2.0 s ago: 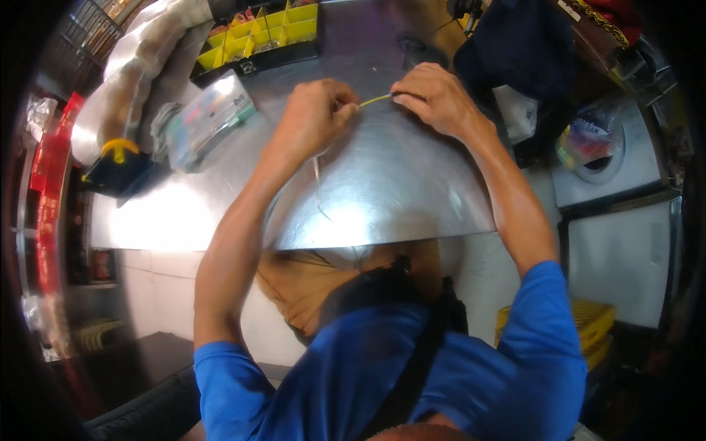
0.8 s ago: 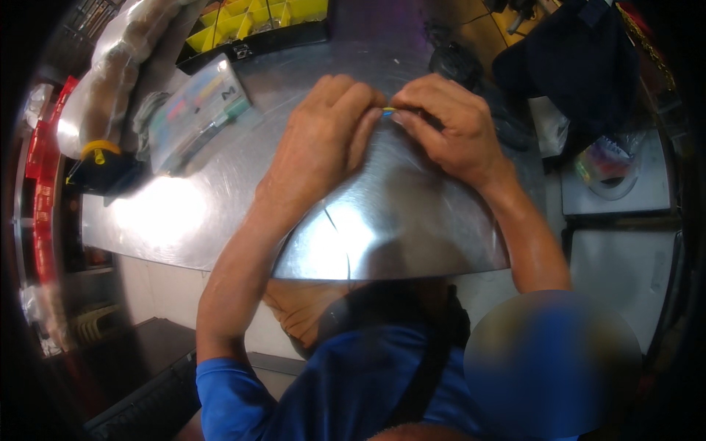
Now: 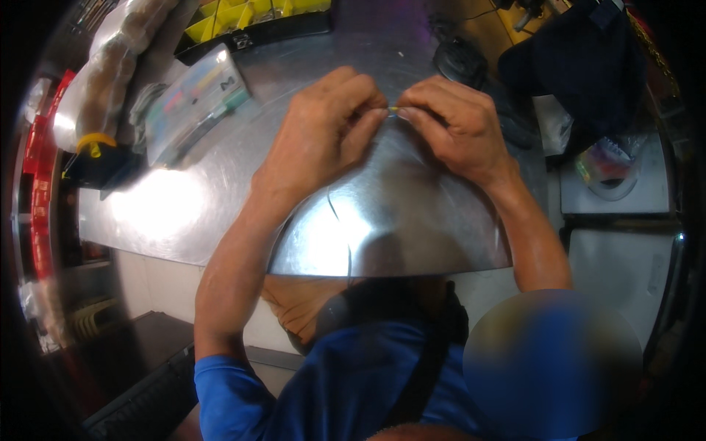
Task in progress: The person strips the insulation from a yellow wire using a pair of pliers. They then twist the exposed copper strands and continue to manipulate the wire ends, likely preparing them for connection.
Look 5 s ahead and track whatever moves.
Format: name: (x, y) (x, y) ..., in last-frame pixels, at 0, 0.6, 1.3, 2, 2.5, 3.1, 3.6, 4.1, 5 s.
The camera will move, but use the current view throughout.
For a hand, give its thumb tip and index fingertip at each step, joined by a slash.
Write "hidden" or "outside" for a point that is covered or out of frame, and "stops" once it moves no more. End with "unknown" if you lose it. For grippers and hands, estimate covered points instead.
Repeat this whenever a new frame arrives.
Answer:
coiled black cable with exposed colored wires: (396, 110) (417, 104) (407, 105) (417, 100) (408, 108) (362, 167) (375, 136) (321, 112) (371, 122)
left hand: (379, 112)/(375, 110) (374, 112)/(367, 97) (384, 113)/(381, 105) (368, 109)/(374, 93) (306, 125)/(301, 118) (250, 248)/(254, 242) (216, 285)/(221, 292) (159, 286)/(159, 285) (341, 272)/(338, 262)
right hand: (402, 110)/(402, 102) (408, 116)/(407, 93) (412, 111)/(412, 102) (421, 106)/(420, 98) (409, 109)/(407, 103) (391, 139)/(391, 131) (396, 129)/(395, 122) (337, 115)/(335, 105) (347, 93)/(335, 48)

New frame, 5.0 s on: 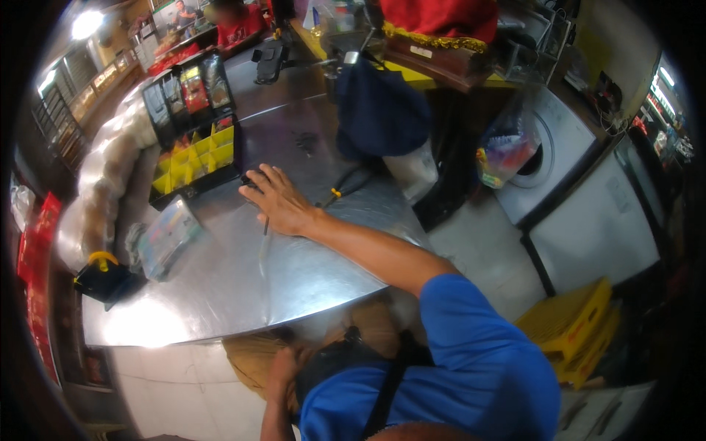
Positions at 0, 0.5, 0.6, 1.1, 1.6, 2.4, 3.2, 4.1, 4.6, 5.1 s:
coiled black cable with exposed colored wires: (266, 226) (267, 217) (267, 219) (255, 214) (247, 202) (248, 236) stops
left hand: (309, 351)/(306, 345) (342, 322)/(343, 303) (338, 315)/(339, 295) (260, 202)/(256, 191) (234, 188)/(235, 183) (245, 175)/(245, 174) (258, 168)/(257, 170) (256, 171)/(255, 173) (256, 171)/(255, 172) (260, 169)/(259, 169)
right hand: (260, 214)/(243, 187) (271, 206)/(263, 181) (270, 210)/(260, 185) (269, 216)/(263, 185) (266, 219)/(260, 189) (281, 194)/(264, 172) (189, 345)/(136, 307) (170, 287)/(151, 262) (170, 287)/(153, 265) (168, 289)/(155, 268)

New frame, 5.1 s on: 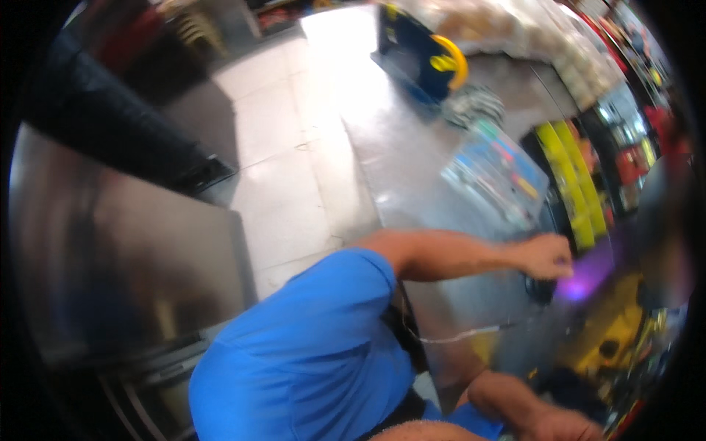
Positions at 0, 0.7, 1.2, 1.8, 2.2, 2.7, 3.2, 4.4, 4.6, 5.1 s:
coiled black cable with exposed colored wires: (510, 325) (510, 325) (510, 325) (510, 325) (510, 325) (511, 313) (491, 306) (532, 318) (534, 313) (513, 302)
left hand: (567, 277)/(566, 268) (574, 252)/(563, 256) (573, 257)/(563, 257) (571, 246)/(562, 251) (563, 245)/(558, 246) (467, 326)/(473, 298) (410, 333)/(422, 311) (273, 293)/(271, 295) (240, 261)/(241, 266) (359, 316)/(370, 301)
right hand: (501, 397)/(527, 400) (466, 411)/(489, 418) (416, 338)/(429, 335) (564, 311)/(557, 312) (521, 305)/(531, 304) (502, 283)/(531, 261) (457, 320)/(467, 324) (499, 298)/(489, 299) (497, 299)/(486, 302) (489, 317)/(473, 323)

